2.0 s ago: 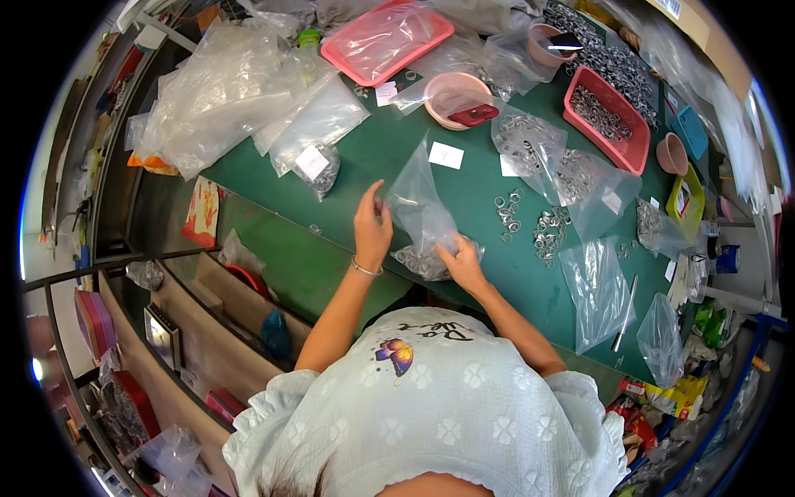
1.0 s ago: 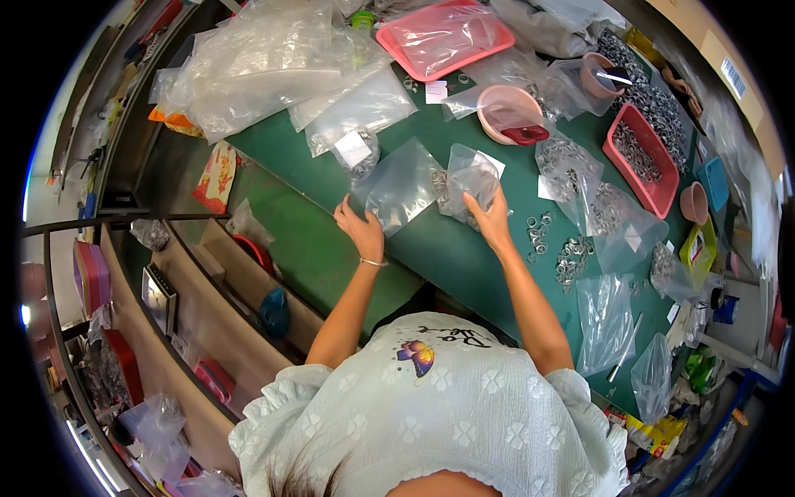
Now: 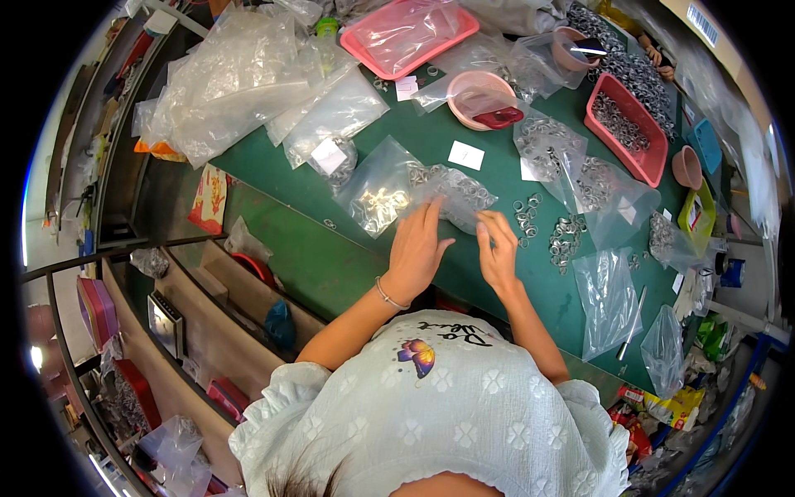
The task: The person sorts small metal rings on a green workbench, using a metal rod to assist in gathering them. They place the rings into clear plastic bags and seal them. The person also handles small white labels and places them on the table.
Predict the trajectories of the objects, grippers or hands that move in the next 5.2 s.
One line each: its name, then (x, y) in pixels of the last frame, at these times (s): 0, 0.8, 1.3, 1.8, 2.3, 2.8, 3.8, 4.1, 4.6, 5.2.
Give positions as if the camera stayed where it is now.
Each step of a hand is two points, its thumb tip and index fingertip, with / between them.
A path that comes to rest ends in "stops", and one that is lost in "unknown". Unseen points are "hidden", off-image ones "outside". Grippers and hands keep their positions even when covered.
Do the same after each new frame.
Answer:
large clear plastic bag: (455, 199) (440, 218) (446, 216) stops
tapered metal ring-sizing rod: (632, 323) (632, 323) (632, 323) (632, 323) (630, 306) (637, 347) (628, 381) (631, 389) (630, 403) (625, 405)
silver ring: hidden hidden hidden (486, 318) (575, 372) (607, 352) (641, 392) (646, 401) (647, 412) (650, 417)
left hand: (448, 234)/(444, 202) (422, 269)/(435, 261) (436, 195)/(435, 191) (481, 316)/(484, 312) (579, 374)/(582, 366) (608, 358)/(611, 341) (632, 401)/(643, 385) (637, 411)/(653, 393) (638, 423)/(656, 403) (639, 427)/(661, 410)
right hand: (479, 225)/(477, 216) (488, 221)/(493, 211) (487, 236)/(489, 225) (603, 304)/(603, 300) (622, 327)/(629, 327) (639, 377)/(645, 359) (638, 406)/(651, 389) (642, 411)/(657, 395) (642, 421)/(659, 403) (640, 416)/(658, 403)

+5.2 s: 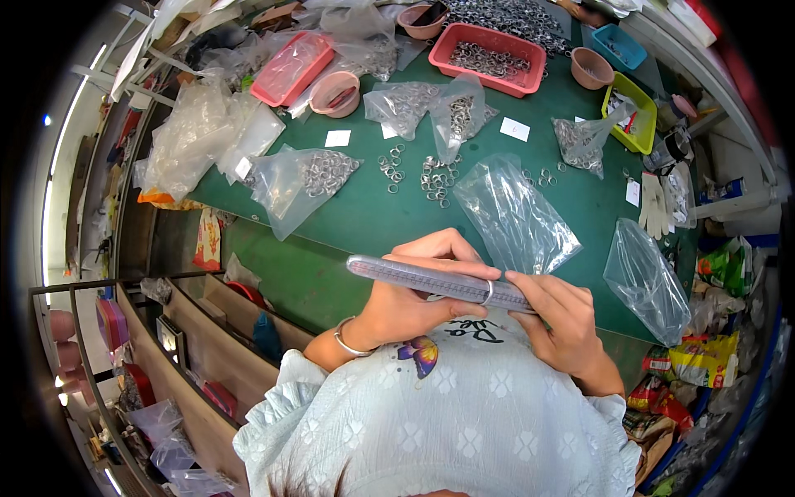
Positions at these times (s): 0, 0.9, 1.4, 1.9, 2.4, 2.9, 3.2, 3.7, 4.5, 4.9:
large clear plastic bag: (312, 184) (312, 184) (312, 184) (312, 184) (312, 184) (312, 184) (312, 184) (314, 174) (337, 175) (334, 182)
small clear plastic bag: (275, 176) (275, 176) (275, 176) (275, 176) (275, 176) (275, 176) (275, 176) (275, 176) (301, 180) (285, 165)
tapered metal ring-sizing rod: (442, 282) (463, 255) (483, 250) (590, 235) (585, 230) (579, 239) stops
silver ring: (488, 292) (490, 265) (431, 214) (268, 223) hidden hidden hidden hidden hidden hidden
left hand: (484, 317)/(499, 272) (485, 282)/(495, 253) (428, 217)/(440, 205) (277, 215)/(272, 211) (278, 191)/(276, 182) (342, 242)/(335, 228) (324, 243)/(317, 241) (319, 204)/(315, 195) (281, 202)/(275, 206) (284, 190)/(280, 190)
right hand: (514, 314)/(511, 272) (515, 303)/(515, 262) (526, 284)/(529, 257) (587, 255)/(592, 252) (587, 257)/(594, 246) (462, 223)/(462, 198) (404, 209)/(406, 178) (321, 197)/(312, 162) (350, 176)/(355, 170) (340, 197)/(348, 179)

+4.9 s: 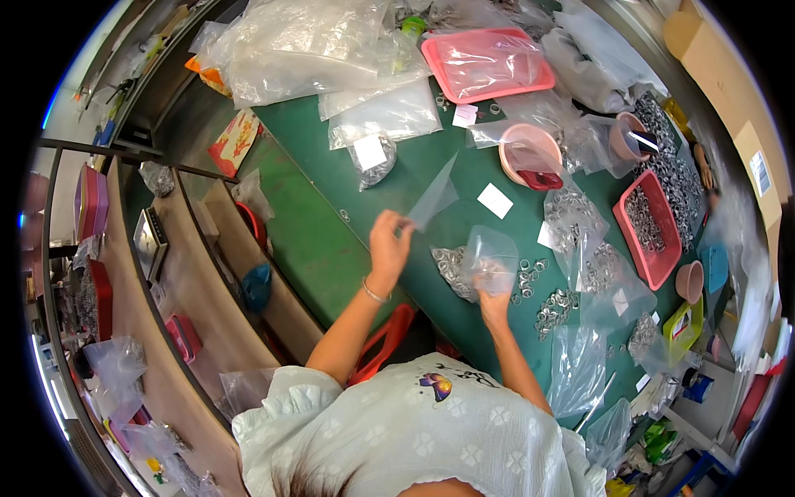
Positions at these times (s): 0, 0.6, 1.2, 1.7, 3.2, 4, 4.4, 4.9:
large clear plastic bag: (478, 266) (482, 273) (476, 272) (474, 295) (474, 289) (455, 355) (465, 358) (474, 358)
small clear plastic bag: (432, 199) (458, 243) (451, 248) (466, 244) (490, 254) (460, 315) (472, 320) (480, 330)
left hand: (412, 227)/(408, 223) (458, 273)/(451, 270) (421, 252)/(423, 246) (463, 262)/(464, 254) (447, 276)/(448, 272) (435, 330)/(436, 331) (448, 345)/(451, 318) (451, 356)/(456, 318)
right hand: (471, 281)/(486, 264) (473, 267)/(480, 259) (476, 265)/(484, 260) (467, 287)/(469, 264) (481, 290)/(481, 292) (481, 331)/(466, 333) (491, 341)/(477, 337) (502, 342)/(487, 337)

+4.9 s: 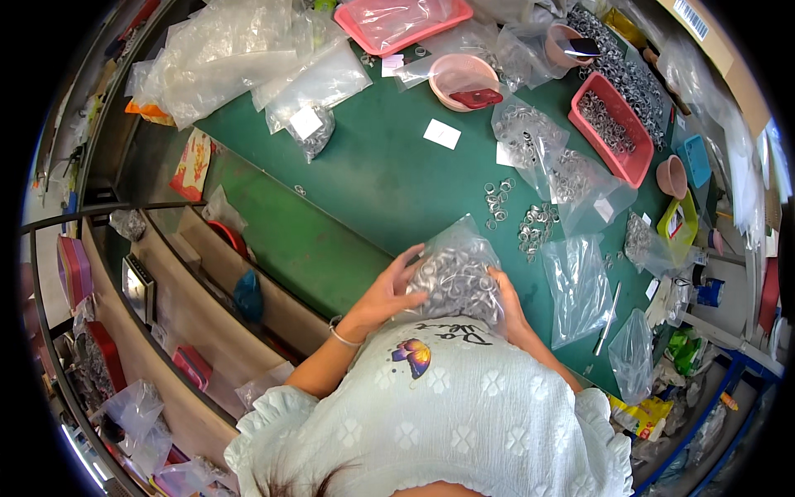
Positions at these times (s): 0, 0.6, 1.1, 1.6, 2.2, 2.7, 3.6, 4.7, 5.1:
large clear plastic bag: (457, 290) (464, 267) (469, 256) (468, 254) (471, 258) (473, 254) (538, 256) outside (397, 42)
small clear plastic bag: (455, 258) (450, 243) (441, 234) (440, 236) (456, 246) (453, 245) (454, 242) (465, 240) (462, 243)
left hand: (429, 291)/(428, 253) (426, 262)/(430, 238) (459, 263)/(470, 240) (444, 246)/(428, 231) (445, 245)/(441, 244) (433, 243)/(430, 241) (432, 244)/(431, 244) (450, 244)/(441, 206) (446, 253)/(437, 226)
right hand: (485, 269)/(469, 269) (486, 264)/(470, 263) (483, 281)/(493, 250) (487, 260)/(481, 255) (486, 255)/(482, 253) (499, 242)/(490, 240) (609, 256)/(600, 240) (424, 37)/(428, 6) (451, 191)/(459, 150)

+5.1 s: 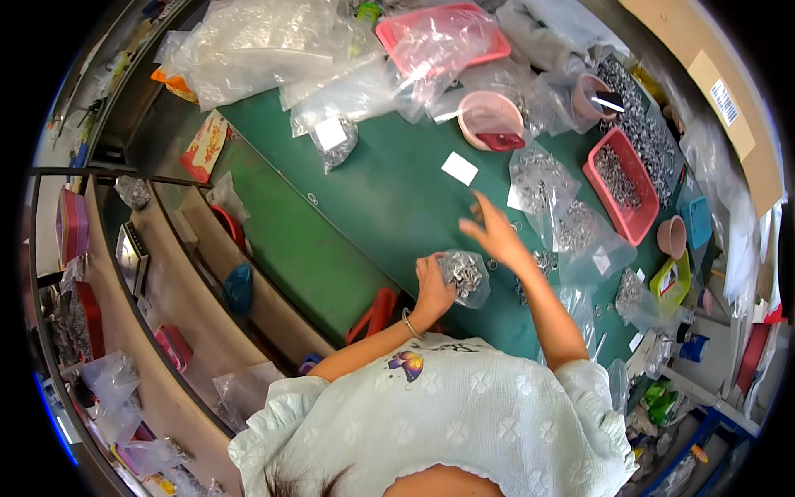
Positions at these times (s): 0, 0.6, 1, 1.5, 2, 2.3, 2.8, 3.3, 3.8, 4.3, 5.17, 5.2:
small clear plastic bag: (462, 277) (450, 252) (409, 218) (404, 211) (403, 204) stops
tapered metal ring-sizing rod: (590, 365) (590, 365) (590, 365) (590, 365) (590, 365) (590, 365) (590, 365) (590, 365) (590, 365) (590, 365) (593, 401) (588, 408)
silver ring: hidden hidden hidden hidden hidden hidden hidden (376, 211) (374, 224) (452, 265) (597, 381) (598, 383)
white paper label: (460, 168) (460, 168) (460, 168) (460, 168) (460, 168) (458, 166) (456, 168) (408, 190) (392, 208) (400, 203) stops
left hand: (445, 284)/(441, 256) (420, 232)/(422, 229) (379, 199)/(381, 193) (387, 229)/(390, 227) (386, 228)/(398, 219) (396, 208)/(403, 199) (398, 203)/(396, 197) (372, 209)/(374, 209) (367, 226)/(371, 222) (451, 266)/(455, 259) (594, 389)/(600, 369) (594, 392)/(601, 372)
right hand: (461, 226)/(475, 187) (478, 249)/(483, 265) (434, 216)/(439, 234) (425, 202)/(431, 223) (450, 188)/(451, 196) (456, 179)/(474, 163) (457, 180)/(472, 172) (414, 202)/(417, 183) (403, 198)/(398, 191) (576, 337)/(584, 334) (589, 438)/(598, 424) (587, 440)/(597, 427)

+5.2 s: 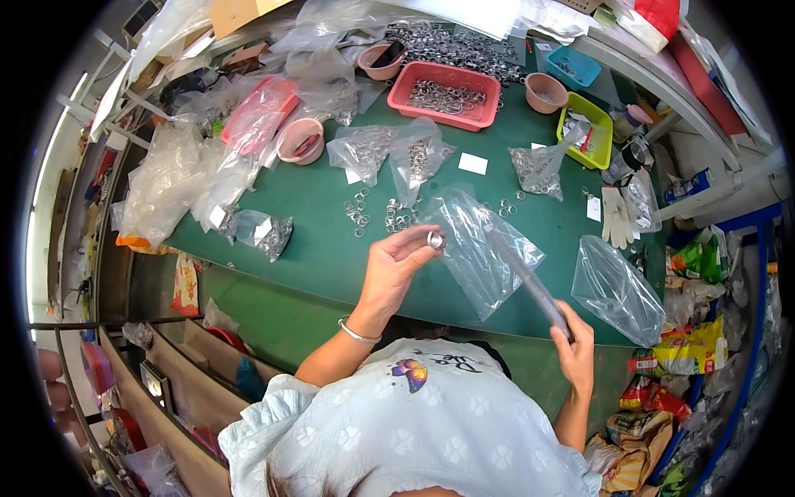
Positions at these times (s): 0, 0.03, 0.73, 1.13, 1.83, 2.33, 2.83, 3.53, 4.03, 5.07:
tapered metal ring-sizing rod: (530, 283) (526, 293) (460, 309) (452, 318) (451, 322) (453, 320) (440, 298) (423, 289) (409, 297) (447, 288)
silver ring: (436, 240) (438, 241) (458, 313) (453, 322) (457, 329) (458, 324) (436, 297) (412, 288) (398, 297) (374, 262)
left hand: (431, 248)/(435, 227) (433, 251)/(437, 229) (454, 331)/(466, 296) (451, 341)/(462, 309) (455, 350)/(465, 316) (455, 340)/(466, 310) (438, 311)/(443, 283) (410, 297)/(414, 279) (400, 307)/(402, 286) (378, 265)/(374, 255)
right hand: (551, 326)/(557, 303) (548, 330)/(553, 306) (519, 352)/(523, 321) (519, 358)/(523, 328) (511, 354)/(513, 323) (502, 344)/(506, 314) (489, 328)/(491, 301) (470, 323)/(469, 301) (463, 325)/(462, 299) (474, 312)/(479, 296)

